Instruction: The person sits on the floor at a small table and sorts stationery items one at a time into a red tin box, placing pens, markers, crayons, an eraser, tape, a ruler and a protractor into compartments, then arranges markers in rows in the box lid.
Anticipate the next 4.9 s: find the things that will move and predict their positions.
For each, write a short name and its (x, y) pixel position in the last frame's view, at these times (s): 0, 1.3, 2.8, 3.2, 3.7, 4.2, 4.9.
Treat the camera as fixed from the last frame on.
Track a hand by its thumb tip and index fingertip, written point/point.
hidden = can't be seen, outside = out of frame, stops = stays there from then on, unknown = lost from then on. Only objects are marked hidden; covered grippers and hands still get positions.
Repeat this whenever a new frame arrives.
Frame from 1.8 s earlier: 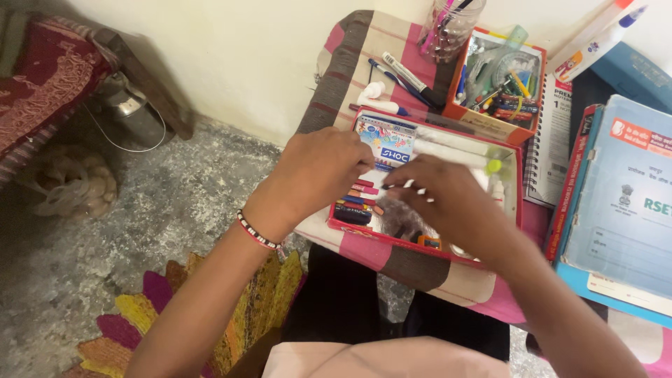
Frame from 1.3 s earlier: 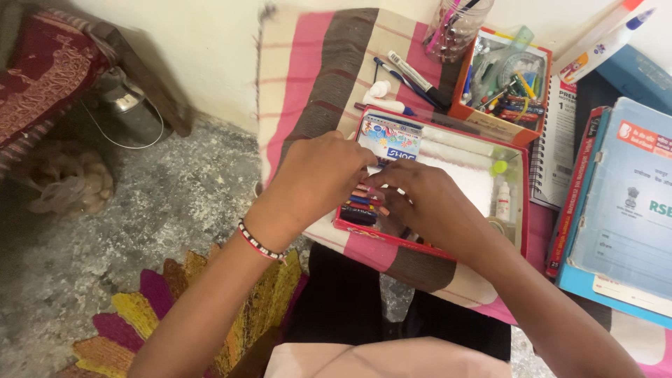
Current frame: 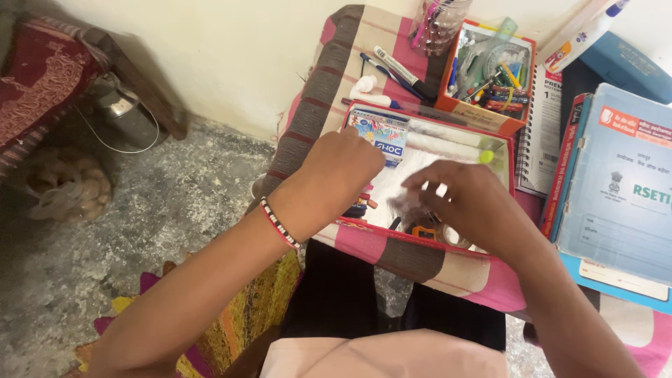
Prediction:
small red and black sharpener: hidden hidden (439, 216) (441, 209) (441, 210) (421, 211) (409, 231)
short black crayon: (395, 224) hidden hidden (393, 235) (374, 185) hidden hidden
left hand: (366, 180)/(365, 176) (359, 193)/(367, 179) (401, 239)/(401, 228) (394, 223)/(400, 222) (367, 190)/(367, 183) (357, 175)/(350, 178) (396, 199)/(402, 201)
right hand: (413, 194)/(406, 186) (383, 216)/(379, 208) (433, 226)/(441, 208) (465, 199)/(474, 187) (461, 202)/(464, 189) (429, 212)/(429, 196) (513, 105)/(507, 86)

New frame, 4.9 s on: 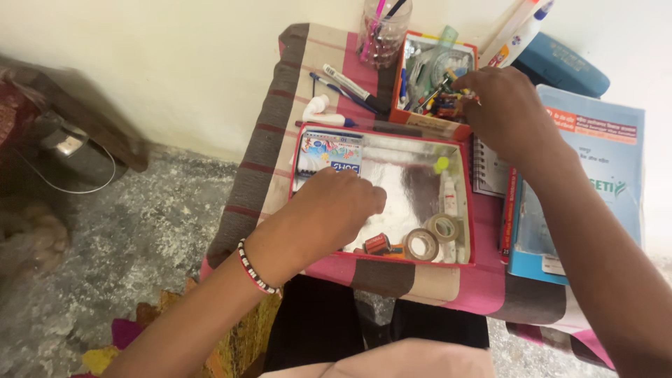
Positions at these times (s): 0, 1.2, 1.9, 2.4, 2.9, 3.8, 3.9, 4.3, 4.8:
rubber-banded crayon bundle: (452, 104) (330, 184) (317, 188) (315, 182) stops
left hand: (362, 211)/(368, 213) (325, 96)/(331, 95) (326, 98)/(331, 97) (324, 96)/(330, 95) (328, 93)/(331, 95) (331, 89)/(334, 91) (333, 94)/(337, 95) (347, 111)/(348, 116) (345, 114)/(345, 116)
right hand: (462, 106)/(455, 88) (338, 207)/(338, 175) (333, 204)/(327, 181) (337, 209)/(329, 190) (349, 194)/(354, 181) (434, 120)/(432, 115) (478, 83)/(477, 79) (455, 99)/(453, 82) (453, 104)/(458, 94)

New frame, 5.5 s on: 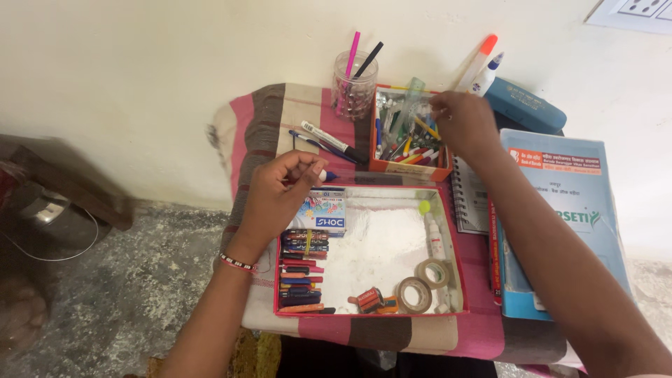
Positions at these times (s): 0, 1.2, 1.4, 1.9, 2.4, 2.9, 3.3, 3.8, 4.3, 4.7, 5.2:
clear protractor: (422, 110) (380, 217) stops
green transparent ruler: (406, 108) (406, 108) (406, 108) (407, 118) (418, 119) (392, 221) (403, 206) (368, 255) (375, 279) (364, 277) (373, 275)
left hand: (321, 166)/(322, 167) (319, 164)/(322, 166) (320, 164)/(322, 166) (320, 164)/(322, 166) (318, 164)/(321, 165) (318, 163)/(321, 164) (320, 164)/(322, 163) (318, 159)/(319, 159) (321, 164)/(323, 162) (320, 162)/(321, 161) (356, 306)/(387, 296)
right hand: (433, 116)/(432, 100) (398, 209)/(397, 196) (416, 151)/(416, 153) (428, 123)/(414, 102) (463, 123)/(452, 109) (403, 215)/(390, 207) (428, 197)/(417, 196) (390, 239)/(376, 237) (399, 256)/(378, 259) (403, 261)/(376, 258) (437, 304)/(392, 272)

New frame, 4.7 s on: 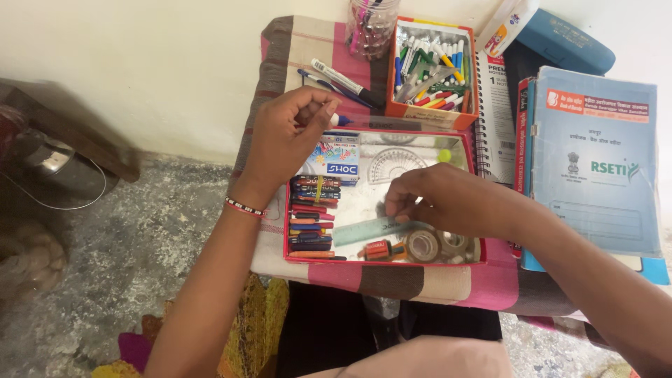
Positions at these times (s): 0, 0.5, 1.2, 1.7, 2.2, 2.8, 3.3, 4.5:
clear protractor: (395, 166) (395, 166) (395, 166) (398, 162) (401, 160) (387, 183) (373, 205) (365, 239)
green transparent ruler: (376, 229) (392, 251) stops
brown tape roll: (422, 246) (421, 245) (426, 159) (440, 156) (440, 160) (434, 159) (439, 157) (439, 157)
tan tape roll: (454, 240) (454, 240) (454, 240) (454, 240) (454, 240) (454, 240) (454, 240) (443, 151)
orange sharpener: (397, 252) (395, 246) (393, 240) (413, 162) (426, 193) (426, 193) hidden (417, 165)
small red and black sharpener: (377, 250) (379, 253) hidden hidden (419, 205) (419, 205) hidden (412, 182)
left hand: (334, 106)/(335, 105) (367, 257)/(398, 249) (393, 256)/(391, 229) (412, 177)/(409, 166) (384, 181)/(387, 158) (385, 178)/(393, 179) (356, 206)/(359, 206) (404, 206)/(396, 177)
right hand: (418, 214)/(389, 211) (449, 258)/(405, 226) (430, 153)/(434, 143) (444, 148)/(449, 142) (446, 151)/(452, 146) (440, 146)/(448, 141) (428, 206)/(426, 195) (436, 165)/(440, 135)

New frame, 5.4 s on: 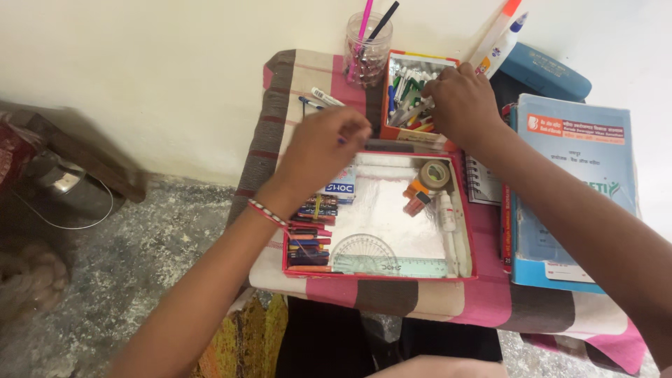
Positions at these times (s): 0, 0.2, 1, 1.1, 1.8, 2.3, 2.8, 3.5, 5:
clear set square: (412, 110) (420, 107) (386, 253) (386, 258) (396, 253) stops
metal drawing compass: hidden hidden hidden hidden (414, 111) (415, 110) (374, 251) (383, 270) (383, 270)
left hand: (367, 132)/(367, 126) (329, 115)/(330, 113) (318, 126)/(320, 126) (317, 126)/(320, 125) (314, 127)/(316, 126) (313, 129)/(313, 128) (311, 126)/(311, 124) (311, 127)/(310, 126) (397, 134)/(391, 129)
right hand: (436, 111)/(425, 95) (446, 97)/(439, 91) (398, 241)/(381, 232) (397, 246)/(386, 244) (432, 98)/(418, 89) (433, 109)/(426, 106) (406, 233)/(404, 235) (435, 108)/(425, 99) (447, 53)/(434, 63)

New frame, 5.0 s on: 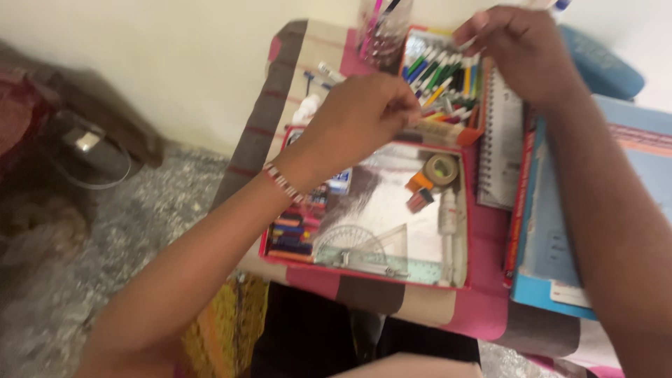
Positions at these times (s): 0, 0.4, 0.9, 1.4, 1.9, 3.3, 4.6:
metal divider: (430, 126) (382, 237) (388, 230) (378, 252) (376, 253) (363, 252) (363, 252)
small red and black sharpener: (420, 200) (420, 200) (420, 200) (420, 200) (420, 200) (418, 197) (404, 198)
left hand: (411, 120)/(405, 114) (363, 247)/(363, 240) (369, 231)/(367, 228) (370, 248)/(359, 245) (372, 253)/(372, 241) (409, 222)/(405, 208) (406, 88)/(411, 79)
right hand: (480, 33)/(464, 43) (469, 34)/(464, 47) (461, 42)/(461, 57) (454, 43)/(460, 59) (450, 44)/(457, 61) (452, 54)/(458, 60) (448, 58)/(455, 66)

